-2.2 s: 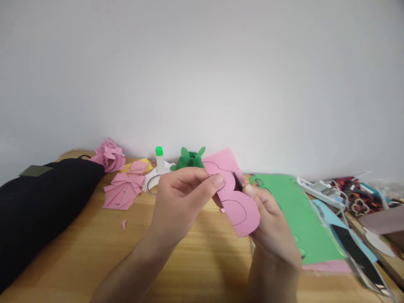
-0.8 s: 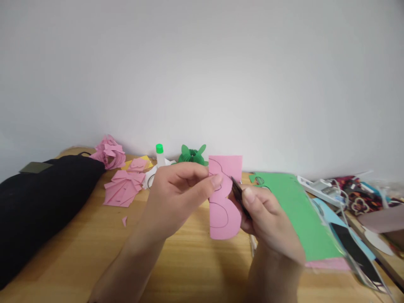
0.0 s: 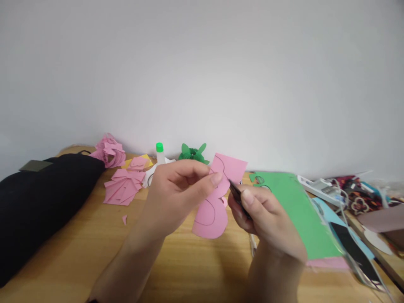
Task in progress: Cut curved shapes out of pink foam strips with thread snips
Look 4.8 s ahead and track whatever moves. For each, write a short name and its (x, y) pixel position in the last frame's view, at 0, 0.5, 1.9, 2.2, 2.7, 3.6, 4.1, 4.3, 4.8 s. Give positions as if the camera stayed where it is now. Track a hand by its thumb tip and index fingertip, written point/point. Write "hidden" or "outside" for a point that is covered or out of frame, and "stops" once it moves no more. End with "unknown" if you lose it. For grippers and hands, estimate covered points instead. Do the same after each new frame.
pink foam piece with drawn curves: (216, 199) (217, 201) (220, 205) (220, 204) (220, 204) (227, 210) (230, 212) (230, 211) (229, 206)
black thread snips: (237, 194) (238, 195) (238, 195) (238, 194) (238, 194) (236, 190) (234, 184) stops
left hand: (219, 176)/(217, 189) (222, 178)/(221, 194) (224, 180)/(211, 204) (223, 182)/(215, 203) (223, 182)/(217, 203) (220, 180)/(214, 206) (220, 179)/(210, 206) (222, 178)/(212, 205) (220, 178)/(212, 204)
right hand: (241, 190)/(246, 222) (240, 187)/(243, 220) (239, 188)/(244, 220) (239, 187)/(245, 220) (238, 187)/(243, 218) (236, 186)/(240, 219) (237, 183)/(235, 219) (238, 182)/(238, 220) (236, 182)/(238, 218)

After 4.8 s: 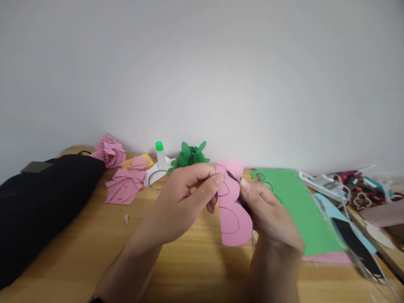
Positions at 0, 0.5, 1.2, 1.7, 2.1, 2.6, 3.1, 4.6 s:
left hand: (221, 175)/(213, 202) (222, 174)/(213, 202) (222, 173)/(222, 202) (224, 172)/(224, 201) (224, 174)/(222, 202) (225, 174)/(221, 203) (225, 173)/(222, 202) (223, 176)/(219, 202)
right hand: (237, 179)/(240, 215) (237, 179)/(243, 216) (241, 178)/(226, 205) (241, 181)/(227, 201) (239, 177)/(220, 219) (239, 177)/(219, 215) (241, 179)/(232, 199) (238, 179)/(235, 217)

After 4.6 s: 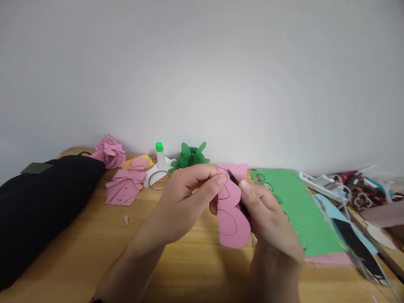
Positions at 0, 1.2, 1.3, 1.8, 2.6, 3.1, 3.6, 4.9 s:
pink foam piece with drawn curves: (230, 207) (228, 209) (229, 209) (227, 211) (226, 212) (224, 215) hidden (211, 225)
black thread snips: (238, 186) (238, 187) (238, 187) (237, 188) (237, 189) (237, 193) (236, 196) (234, 198)
right hand: (238, 179)/(235, 217) (237, 182)/(243, 216) (238, 182)/(244, 216) (238, 182)/(243, 216) (236, 182)/(242, 217) (238, 186)/(244, 220) (238, 188)/(252, 223) (236, 192)/(252, 226)

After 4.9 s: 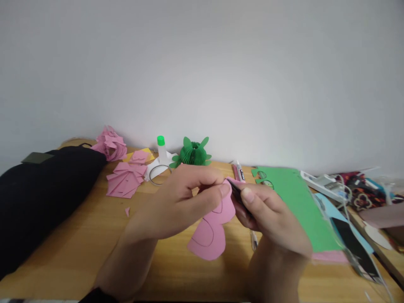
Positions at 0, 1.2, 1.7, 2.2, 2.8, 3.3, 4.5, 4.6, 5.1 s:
pink foam piece with drawn curves: (214, 221) (213, 220) (217, 211) (223, 193) (207, 181) (219, 191) (197, 145) (196, 145) (209, 154)
black thread snips: (237, 194) (238, 196) (238, 190) (267, 173) (285, 180) (257, 193) (232, 180) (232, 180) (236, 179)
small pink foam offcut: hidden hidden hidden (233, 167) (269, 180) hidden hidden hidden hidden
left hand: (225, 184)/(200, 203) (225, 185)/(209, 210) (229, 184)/(229, 212) (219, 164)/(215, 190) (197, 150)/(214, 168) (213, 160)/(220, 172) (210, 148)/(215, 163) (208, 148)/(215, 159) (227, 157)/(226, 191)
right hand: (240, 189)/(254, 223) (243, 190)/(257, 224) (241, 185)/(251, 219) (256, 177)/(241, 184) (270, 187)/(279, 191) (239, 205)/(231, 199) (239, 169)/(218, 192) (240, 168)/(219, 192) (243, 172)/(223, 196)

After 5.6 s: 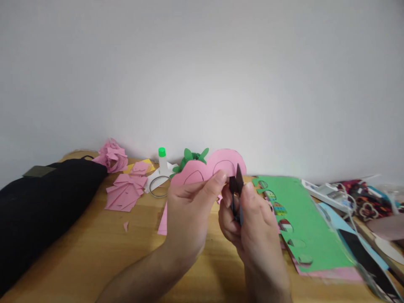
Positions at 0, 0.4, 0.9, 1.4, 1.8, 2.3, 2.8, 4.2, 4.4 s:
pink foam piece with drawn curves: (210, 167) (210, 167) (210, 167) (210, 167) (210, 166) (211, 168) (212, 168) (214, 158) (214, 158)
left hand: (225, 169)/(229, 206) (225, 170)/(228, 205) (225, 170)/(223, 207) (225, 171)/(229, 197) (226, 170)/(227, 183) (229, 175)/(233, 194) (229, 175)/(237, 190) (222, 168)/(222, 180) (221, 169)/(220, 183)
right hand: (243, 180)/(230, 210) (243, 182)/(229, 211) (244, 182)/(230, 212) (243, 181)/(231, 212) (241, 183)/(230, 213) (244, 184)/(231, 213) (243, 184)/(232, 217) stops

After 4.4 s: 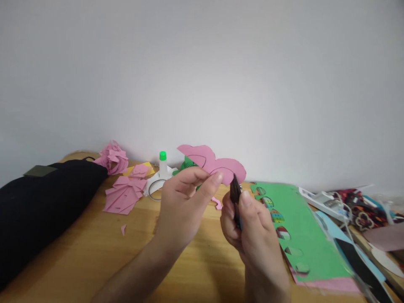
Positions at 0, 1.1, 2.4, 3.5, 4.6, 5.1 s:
pink foam piece with drawn curves: (214, 164) (213, 162) (215, 161) (220, 166) stops
left hand: (221, 174)/(219, 188) (217, 174)/(221, 185) (216, 175)/(216, 186) (222, 180)/(218, 198) (224, 181)/(224, 201) (225, 179)/(225, 197)

